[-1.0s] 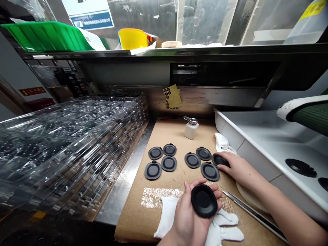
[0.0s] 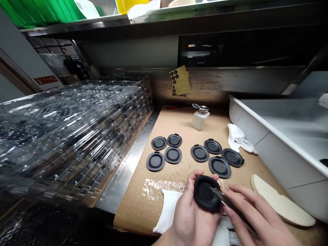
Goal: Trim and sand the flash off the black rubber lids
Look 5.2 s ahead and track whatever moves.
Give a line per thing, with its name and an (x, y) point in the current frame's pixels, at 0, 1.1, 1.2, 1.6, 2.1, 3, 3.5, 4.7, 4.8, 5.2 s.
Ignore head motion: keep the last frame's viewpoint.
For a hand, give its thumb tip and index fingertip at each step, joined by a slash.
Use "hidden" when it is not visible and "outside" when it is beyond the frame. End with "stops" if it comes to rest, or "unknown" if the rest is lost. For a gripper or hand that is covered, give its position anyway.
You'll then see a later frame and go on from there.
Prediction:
black oval rubber lid: (208, 193) (207, 193) (207, 193) (208, 193) (209, 193) (214, 200) (214, 199) (213, 198) stops
silver and black utility knife: hidden (221, 201) (222, 202) (223, 204) (224, 204) outside stops
cream half-round sanding pad: (281, 202) (281, 202) (281, 202) (281, 202) (281, 202) (271, 198) hidden (221, 217) (222, 219) (217, 206)
left hand: (191, 179)/(200, 176) (193, 179)/(202, 175) (194, 179)/(203, 176) (195, 179)/(204, 176) (194, 179)/(204, 175) (200, 181)/(211, 173) (197, 179)/(216, 181) (199, 180)/(216, 182) (200, 180)/(216, 182) (197, 179)/(216, 182)

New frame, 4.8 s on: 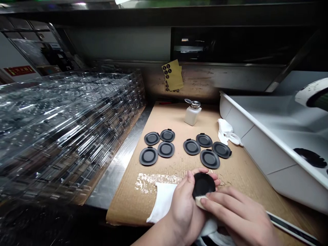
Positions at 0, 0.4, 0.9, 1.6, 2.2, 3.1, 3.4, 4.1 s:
cream half-round sanding pad: (210, 204) (206, 192) (219, 210) (231, 180) (220, 206) (252, 182) (251, 177) (250, 185)
left hand: (191, 172)/(206, 173) (188, 170)/(206, 172) (181, 169)/(205, 169) (184, 171)/(205, 168) (185, 170)/(208, 175) (185, 169)/(210, 171) (183, 169)/(208, 170) (189, 171)/(202, 166)
right hand: (219, 224)/(204, 204) (210, 198)/(197, 187) (228, 216)/(213, 203) (217, 179)/(215, 167) (223, 211)/(210, 198) (255, 191)/(245, 177) (251, 188)/(239, 172) (242, 206)/(239, 188)

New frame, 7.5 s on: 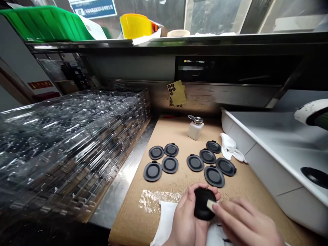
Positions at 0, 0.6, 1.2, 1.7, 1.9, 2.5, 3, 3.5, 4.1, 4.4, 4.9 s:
cream half-round sanding pad: (223, 212) (225, 210) (223, 204) (231, 222) (216, 228) (207, 205) (232, 220) (207, 193) (206, 211) (225, 211) (223, 229)
left hand: (188, 185)/(204, 187) (191, 186)/(206, 188) (193, 189)/(208, 189) (192, 187)/(205, 188) (192, 187)/(206, 189) (185, 186)/(209, 189) (185, 185)/(208, 187) (192, 189)/(209, 185) (184, 187)/(209, 191) (184, 186)/(207, 186) (187, 187)/(211, 191)
right hand: (222, 224)/(210, 209) (231, 222)/(217, 206) (230, 210)/(216, 196) (240, 238)/(223, 219) outside/(207, 226) (207, 210)/(196, 197) (240, 232)/(223, 217) (205, 195)/(200, 183) (205, 215)/(196, 201) (219, 215)/(214, 201) (227, 233)/(216, 221)

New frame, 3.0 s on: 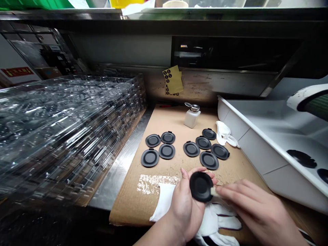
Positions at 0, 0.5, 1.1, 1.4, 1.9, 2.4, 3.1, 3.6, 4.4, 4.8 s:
cream half-round sanding pad: (224, 195) (202, 174) (201, 188) (218, 188) (216, 203) (211, 203) (245, 173) (246, 185) (201, 194) (203, 186)
left hand: (181, 168)/(203, 168) (189, 171)/(205, 167) (181, 170)/(205, 172) (181, 169)/(202, 168) (183, 169)/(206, 172) (186, 170)/(208, 173) (187, 169)/(203, 170) (183, 169)/(203, 168) (182, 169)/(206, 174) (181, 170)/(206, 172)
right hand: (231, 205)/(217, 193) (201, 176)/(196, 165) (200, 193)/(192, 181) (213, 192)/(209, 181) (220, 206)/(210, 197) (213, 210)/(203, 194) (245, 178)/(238, 169) (240, 192)/(236, 176) (201, 198)/(192, 183) (204, 193)/(193, 181)

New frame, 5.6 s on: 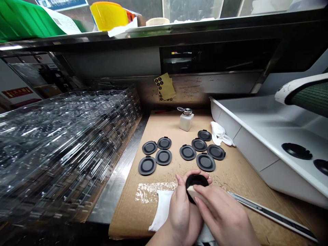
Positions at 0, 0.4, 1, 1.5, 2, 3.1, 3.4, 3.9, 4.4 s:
black oval rubber lid: (197, 188) (197, 189) (199, 191) (203, 195) (202, 194) (198, 192) stops
cream half-round sanding pad: (201, 195) (212, 193) (237, 165) (231, 178) (236, 174) (233, 175) (237, 176) (217, 187) (235, 178)
left hand: (179, 175)/(200, 175) (180, 175)/(199, 172) (182, 174)/(199, 169) (186, 175)/(204, 173) (188, 174)/(205, 175) (182, 173)/(198, 171) (181, 174)/(198, 172) (183, 173)/(197, 174) (180, 174)/(194, 171)
right hand: (201, 198)/(193, 188) (209, 198)/(199, 187) (235, 171)/(230, 158) (227, 181)/(216, 176) (238, 179)/(225, 172) (230, 180)/(224, 171) (237, 181)/(228, 167) (217, 192)/(206, 183) (233, 191)/(228, 178)

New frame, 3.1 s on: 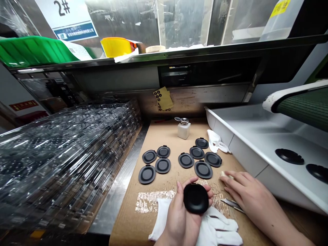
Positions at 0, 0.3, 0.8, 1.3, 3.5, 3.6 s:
black oval rubber lid: (196, 199) (196, 199) (196, 197) (195, 197) (221, 209) (221, 209)
silver and black utility knife: (237, 206) (237, 206) (237, 206) (237, 206) (267, 206) (265, 202)
cream half-round sanding pad: (231, 182) (233, 183) (214, 193) (232, 185) (248, 190) (248, 190)
left hand: (180, 180)/(196, 178) (179, 182)/(195, 179) (181, 181)/(194, 181) (179, 181)/(192, 179) (234, 238)/(223, 195) (232, 237)/(222, 195)
right hand: (227, 188)/(221, 179) (233, 187)/(225, 174) (214, 199)/(203, 190) (230, 198)/(225, 185) (260, 215)/(249, 203) (260, 215)/(250, 201)

